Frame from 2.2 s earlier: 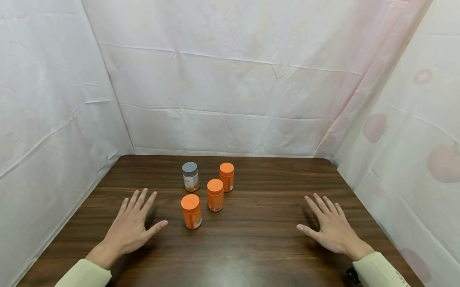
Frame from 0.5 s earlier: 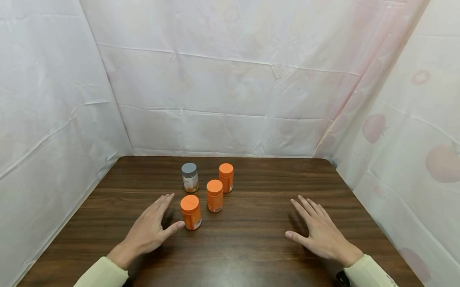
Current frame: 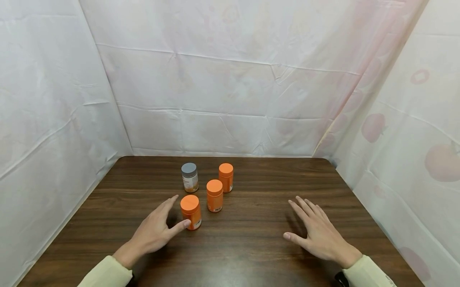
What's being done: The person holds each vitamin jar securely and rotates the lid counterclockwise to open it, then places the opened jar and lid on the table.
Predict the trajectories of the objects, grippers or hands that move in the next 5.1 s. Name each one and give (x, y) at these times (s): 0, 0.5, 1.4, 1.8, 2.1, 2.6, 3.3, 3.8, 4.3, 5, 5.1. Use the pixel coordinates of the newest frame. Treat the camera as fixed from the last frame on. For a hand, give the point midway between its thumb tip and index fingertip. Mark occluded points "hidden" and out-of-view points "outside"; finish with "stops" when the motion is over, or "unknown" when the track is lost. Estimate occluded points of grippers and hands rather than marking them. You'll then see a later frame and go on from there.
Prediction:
orange vitamin jar: (191, 217) (191, 217) (191, 217) (191, 216) (191, 216) (191, 216) (196, 218) (200, 220) (204, 221) (210, 222) (211, 222)
orange jar lid: (190, 204) (190, 204) (190, 204) (190, 204) (190, 204) (190, 204) (195, 206) (200, 208) (205, 209) (212, 210) (213, 211)
left hand: (181, 209) (186, 209) (192, 210) (193, 212) (193, 213) (193, 215) (197, 217) (201, 218) (206, 220) (213, 220) (214, 220)

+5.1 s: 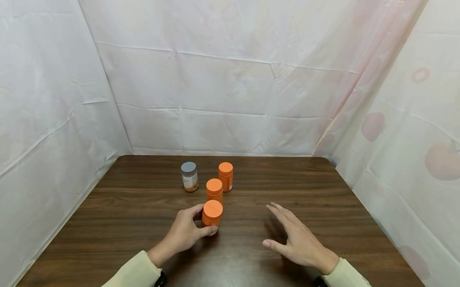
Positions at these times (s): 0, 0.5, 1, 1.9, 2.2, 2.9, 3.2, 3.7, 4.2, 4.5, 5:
orange vitamin jar: (211, 221) (215, 222) (219, 223) (225, 225) (227, 226) (232, 227) (233, 228) (236, 230) stops
orange jar lid: (213, 210) (217, 211) (221, 212) (229, 216) (232, 218) (239, 220) (241, 222) (245, 224) (247, 226) stops
left hand: (214, 220) (218, 222) (222, 223) (228, 227) (231, 228) (236, 230) (238, 233) (241, 235) stops
right hand: (266, 225) (262, 225) (259, 224) (256, 224) (254, 225) (251, 225) (249, 226) (246, 226) (242, 227) stops

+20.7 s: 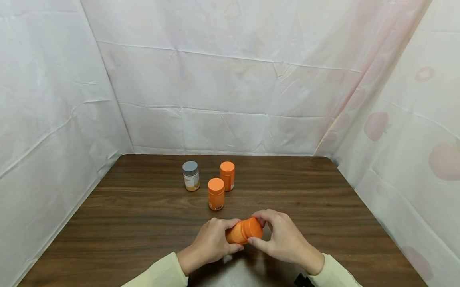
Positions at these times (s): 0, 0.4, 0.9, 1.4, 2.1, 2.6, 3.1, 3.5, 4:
orange jar lid: (252, 228) (253, 229) (254, 229) (257, 228) (260, 227) (264, 225) (266, 223) (268, 221) (271, 218)
right hand: (248, 234) (249, 233) (251, 233) (253, 233) (258, 232) (262, 230) (265, 227) (266, 227) (271, 223)

